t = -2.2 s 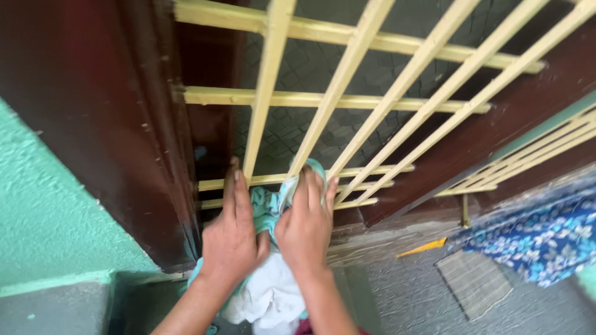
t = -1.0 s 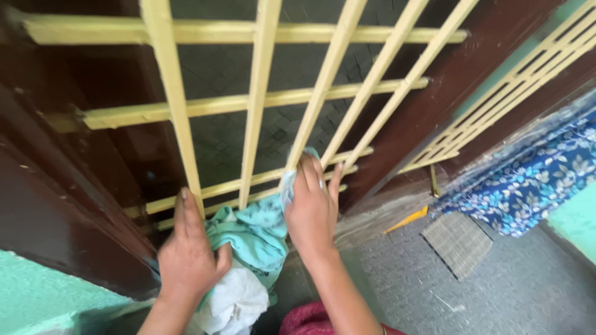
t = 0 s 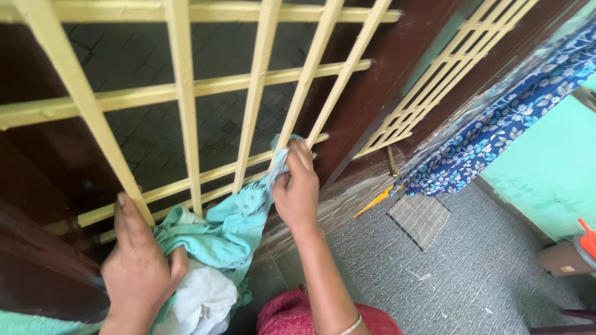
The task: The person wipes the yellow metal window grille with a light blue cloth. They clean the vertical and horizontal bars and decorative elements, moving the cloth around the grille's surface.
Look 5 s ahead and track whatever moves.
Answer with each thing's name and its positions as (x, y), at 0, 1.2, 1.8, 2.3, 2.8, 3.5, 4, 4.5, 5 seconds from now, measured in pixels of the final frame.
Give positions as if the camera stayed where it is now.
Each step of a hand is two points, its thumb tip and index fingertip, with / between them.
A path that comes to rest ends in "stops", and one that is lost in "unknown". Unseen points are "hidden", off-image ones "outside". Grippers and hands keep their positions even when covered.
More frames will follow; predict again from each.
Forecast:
light blue and white cloth: (216, 249) (228, 252) (241, 247) (237, 247) (234, 245) (235, 253) (222, 260) (230, 248) (231, 255)
left hand: (176, 244)/(117, 197) (173, 256)/(110, 213) (181, 252)/(124, 208) (183, 254)/(127, 208) (179, 250)/(130, 205) (183, 252)/(134, 209) (179, 254)/(129, 208) (186, 248)/(135, 205) (191, 259)/(145, 209)
right hand: (286, 171)/(283, 143) (306, 179)/(310, 140) (326, 131)/(326, 127) (301, 175)/(326, 129) (311, 119)/(287, 114) (384, 100)/(303, 86) (298, 188)/(282, 152) (264, 144)/(261, 126) (255, 162)/(251, 146)

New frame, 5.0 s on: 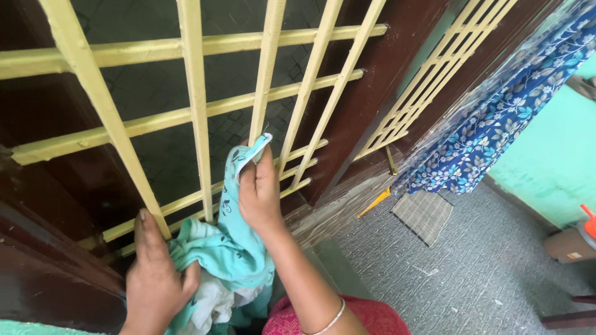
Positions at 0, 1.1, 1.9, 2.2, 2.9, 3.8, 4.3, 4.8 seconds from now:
light blue and white cloth: (229, 251) (211, 257) (196, 307) (199, 323) (226, 311) (204, 317) (204, 329) (217, 289)
left hand: (192, 260)/(141, 214) (195, 259)/(145, 223) (193, 285)/(190, 266) (204, 285)/(202, 275) (201, 318)/(191, 286) (202, 303)/(195, 292) (202, 300)/(178, 255) (196, 269)/(150, 224)
right hand: (244, 159)/(239, 143) (195, 140)/(178, 152) (174, 160)/(152, 168) (130, 204)/(130, 208) (139, 289)/(133, 249) (197, 273)/(189, 258) (200, 251)/(181, 226) (224, 213)/(209, 191)

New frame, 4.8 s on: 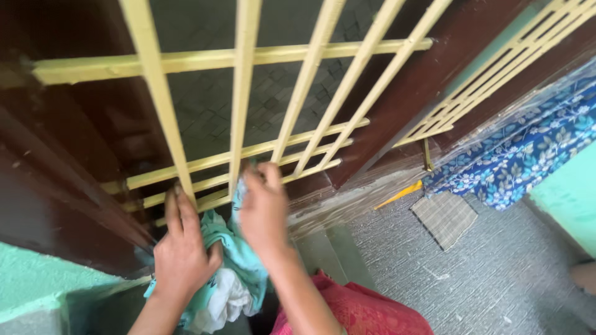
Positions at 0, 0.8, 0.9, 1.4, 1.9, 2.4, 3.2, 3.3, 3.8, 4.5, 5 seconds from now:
light blue and white cloth: (233, 265) (256, 247) (254, 247) (254, 241) (261, 234) (257, 233) (265, 231) stops
left hand: (213, 240)/(177, 187) (241, 220)/(236, 167) (238, 212)/(237, 165) (235, 204)/(231, 164) (237, 202)/(236, 162) (239, 200)/(239, 161) (242, 200)/(243, 159) (241, 200)/(244, 160) (241, 200)/(244, 161) (243, 204)/(245, 165) (243, 204)/(246, 165)
right hand: (252, 191)/(241, 166) (264, 174)/(262, 153) (264, 182)/(262, 157) (269, 198)/(265, 165) (309, 193)/(308, 160) (305, 174)/(308, 143) (301, 189)/(305, 148) (327, 187)/(322, 149) (334, 179)/(338, 143) (345, 175)/(344, 138) (344, 178)/(341, 144)

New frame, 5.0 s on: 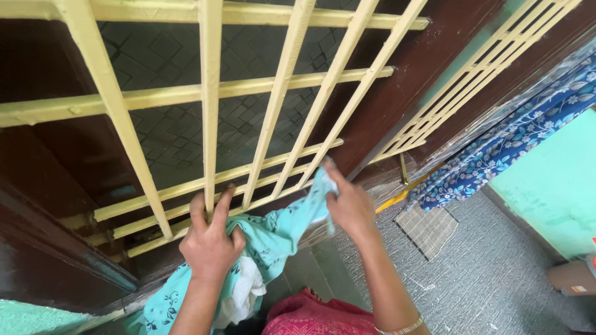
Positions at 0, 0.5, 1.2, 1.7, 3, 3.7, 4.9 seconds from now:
light blue and white cloth: (251, 251) (252, 253) (248, 253) (246, 255) (246, 254) (217, 269) (229, 277)
left hand: (229, 227)/(231, 188) (232, 226)/(232, 190) (228, 227)/(229, 189) (230, 238)/(225, 185) (229, 239)/(230, 188) (178, 258)/(187, 252) (198, 287)/(208, 270)
right hand: (330, 193)/(325, 160) (301, 207)/(309, 176) (313, 210)/(315, 179) (292, 208)/(288, 177) (276, 234)/(272, 197) (261, 233)/(265, 196) (293, 223)/(298, 209)

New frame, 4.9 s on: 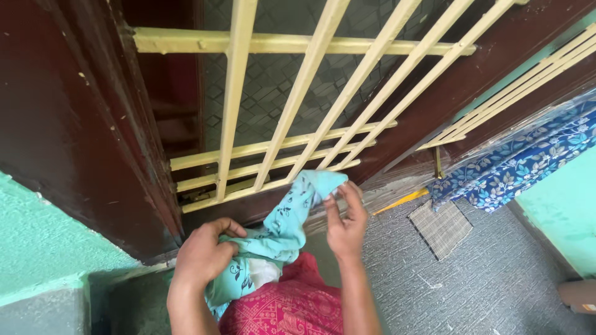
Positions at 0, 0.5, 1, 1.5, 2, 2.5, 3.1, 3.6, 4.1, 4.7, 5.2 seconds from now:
light blue and white cloth: (261, 244) (241, 256) (230, 241) (230, 244) (228, 241) (220, 260) (218, 250) (236, 238) (229, 247) (216, 269) (201, 285)
left hand: (232, 249)/(240, 235) (227, 239)/(218, 210) (213, 221)/(202, 195) (212, 220)/(196, 193) (210, 219)/(198, 199) (210, 213)/(191, 197) (208, 220)/(198, 204) (212, 227)/(194, 204) (212, 229)/(204, 216) (209, 243)/(200, 218) (203, 263)/(203, 239)
right hand: (326, 201)/(332, 187) (272, 209)/(264, 193) (267, 218)/(254, 205) (255, 203)/(250, 184) (254, 202)/(247, 183) (222, 211)/(220, 186) (232, 221)/(218, 190) (258, 149)/(257, 134) (238, 158)/(263, 175) (223, 203)/(226, 190) (204, 261)/(188, 222)

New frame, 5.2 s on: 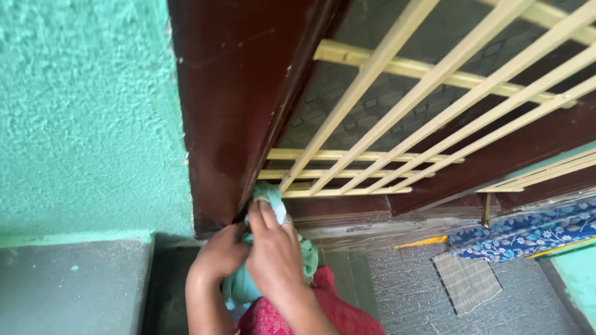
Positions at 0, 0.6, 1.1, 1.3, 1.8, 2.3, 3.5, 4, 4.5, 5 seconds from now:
light blue and white cloth: (246, 265) (246, 264) (247, 261) (245, 273) (284, 252) (313, 245) (255, 269) (269, 269) (264, 265) (265, 256)
left hand: (247, 245)/(249, 223) (243, 245)/(244, 222) (243, 246)/(245, 229) (248, 246)/(248, 232) (262, 247)/(261, 208) (298, 246)/(308, 217) (245, 239)/(251, 210) (267, 227)/(260, 197) (272, 203)/(248, 170) (264, 208)/(241, 173)
right hand: (260, 243)/(255, 202) (260, 249)/(257, 207) (264, 256)/(254, 234) (258, 255)/(250, 237) (338, 231)/(352, 210) (425, 209)/(413, 195) (259, 195)/(255, 160) (269, 176)/(269, 149) (272, 191)/(264, 162) (289, 195)/(285, 165)

